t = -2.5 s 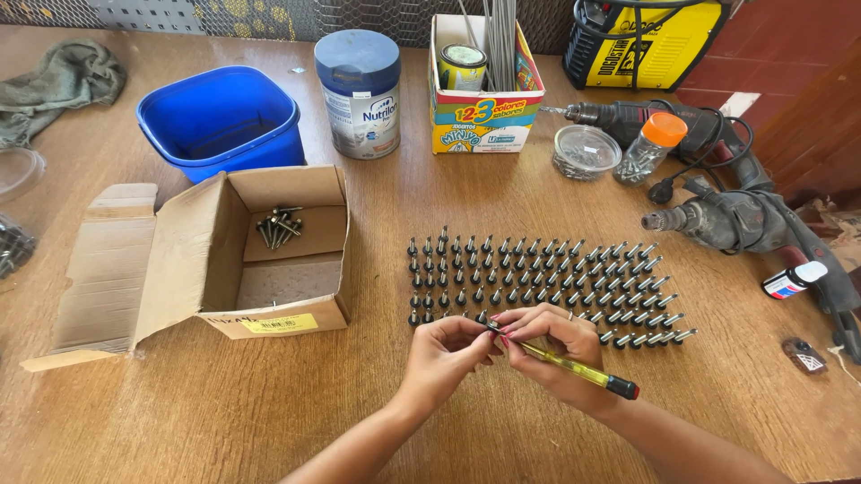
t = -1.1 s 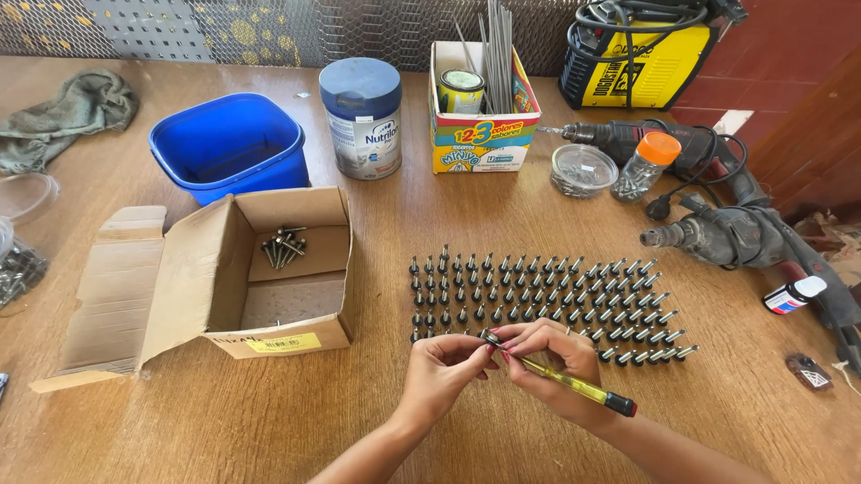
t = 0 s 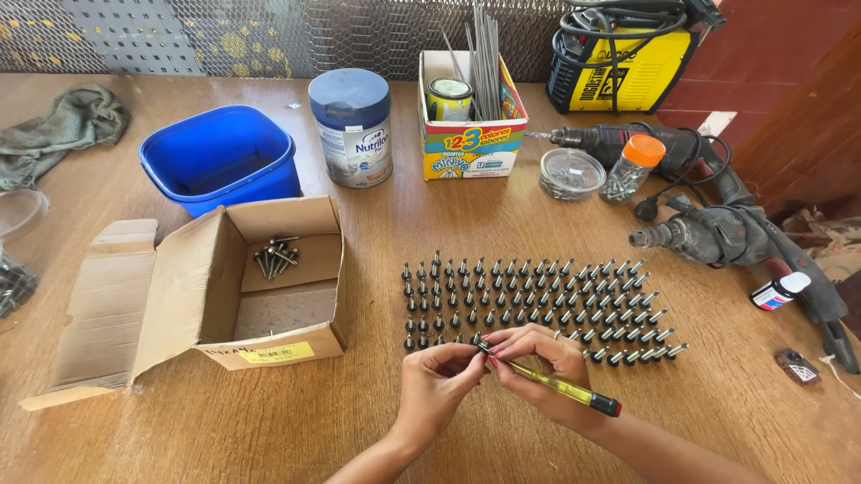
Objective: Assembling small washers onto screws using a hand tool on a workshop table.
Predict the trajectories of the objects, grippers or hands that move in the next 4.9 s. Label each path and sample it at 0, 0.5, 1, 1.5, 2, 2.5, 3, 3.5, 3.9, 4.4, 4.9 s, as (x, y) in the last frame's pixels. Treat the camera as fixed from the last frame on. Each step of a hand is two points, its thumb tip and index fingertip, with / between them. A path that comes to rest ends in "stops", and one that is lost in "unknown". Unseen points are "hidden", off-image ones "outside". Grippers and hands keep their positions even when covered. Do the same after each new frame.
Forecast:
left hand: (488, 358)/(490, 355) (490, 362)/(491, 355) (490, 361)/(491, 353) (486, 353)/(490, 356) (483, 349)/(488, 349) (488, 355)/(496, 356) (493, 363)/(492, 363) (489, 357)/(501, 371) (496, 361)/(495, 365) (495, 365)/(497, 366) (491, 360)/(507, 365)

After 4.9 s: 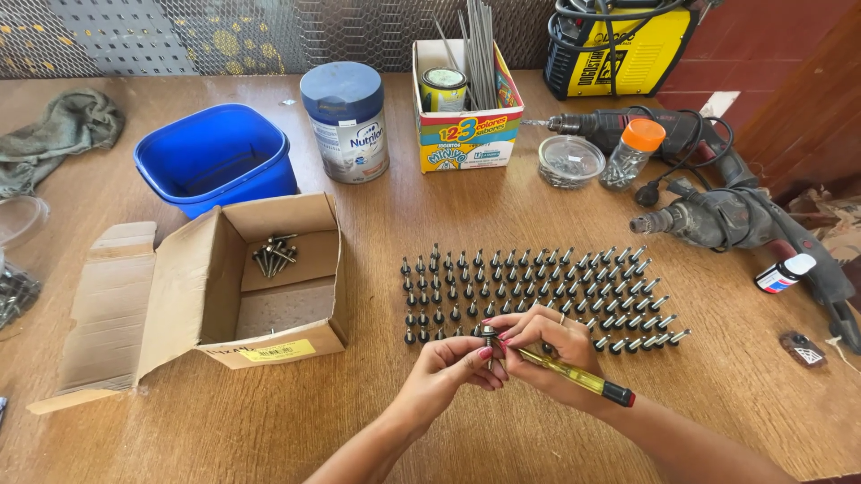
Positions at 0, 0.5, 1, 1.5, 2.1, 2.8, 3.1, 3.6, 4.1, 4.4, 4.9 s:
yellow-handled screwdriver: (572, 374) (566, 377) (570, 376) (567, 380) (570, 378) (567, 384) (567, 382) (572, 380) (568, 345) (564, 362) (551, 390)
hex-head screw with washer: (488, 342) (485, 343) (487, 342) (486, 345) (488, 343) (487, 347) (487, 346) (491, 346) (485, 334) (469, 323) (484, 341)
left hand: (489, 352)/(506, 356) (494, 356)/(494, 356) (488, 350)/(506, 367) (495, 360)/(492, 362) (490, 351)/(503, 365) (496, 362)/(492, 362) (493, 357)/(501, 360) (486, 351)/(503, 353) (485, 351)/(497, 342) (475, 341)/(482, 324) (491, 355)/(494, 337)
right hand: (501, 349)/(512, 353) (499, 355)/(507, 354) (499, 352)/(508, 352) (497, 357)/(508, 355) (501, 352)/(509, 354) (499, 358)/(506, 357) (498, 355)/(509, 357) (504, 349)/(515, 355) (503, 340)/(500, 329) (514, 347)/(491, 337) (492, 362)/(480, 355)

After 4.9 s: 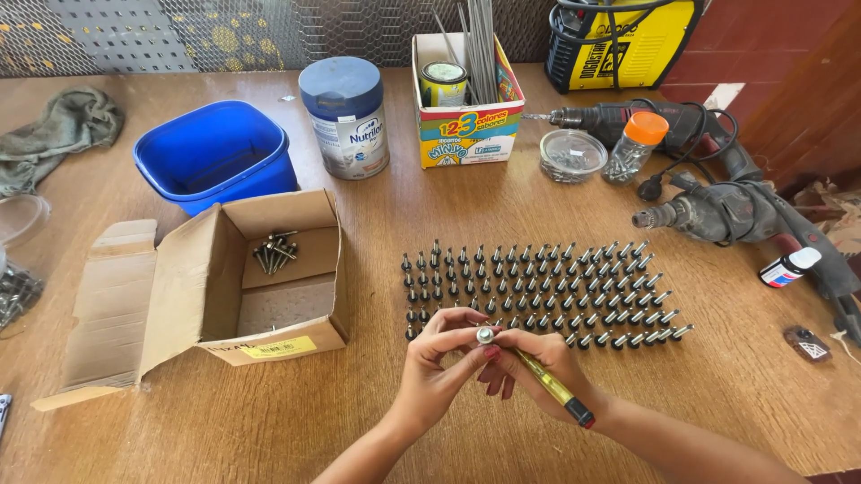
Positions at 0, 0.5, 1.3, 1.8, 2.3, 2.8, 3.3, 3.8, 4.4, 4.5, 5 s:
yellow-handled screwdriver: (552, 384) (552, 377) (559, 371) (550, 374) (551, 368) (569, 378) (602, 319) (576, 341) (565, 354) (567, 360) (533, 401)
hex-head screw with washer: (484, 336) (487, 341) (471, 326) (490, 352) (486, 347) (398, 271) (290, 251) (287, 256) (283, 265) stops
hex-head screw with washer: hidden hidden hidden hidden hidden hidden (549, 342) (549, 342) (548, 343) (537, 347) (486, 342)
left hand: (491, 350)/(494, 332) (491, 350)/(497, 334) (481, 339)/(486, 321) (488, 343)/(506, 365) (483, 335)/(503, 354) (421, 281)/(418, 288) (295, 266)/(277, 259) (294, 230)/(290, 231) (484, 342)/(489, 331) (507, 362)/(509, 353) (484, 355)/(502, 354)
right hand: (493, 357)/(480, 350) (492, 361)/(473, 357) (503, 342)/(497, 340) (502, 346)/(488, 324) (501, 340)/(487, 321) (524, 344)/(516, 331) (563, 277)/(549, 273) (535, 337)/(544, 325) (562, 340)/(544, 340) (548, 343)/(535, 339) (503, 376)/(502, 368)

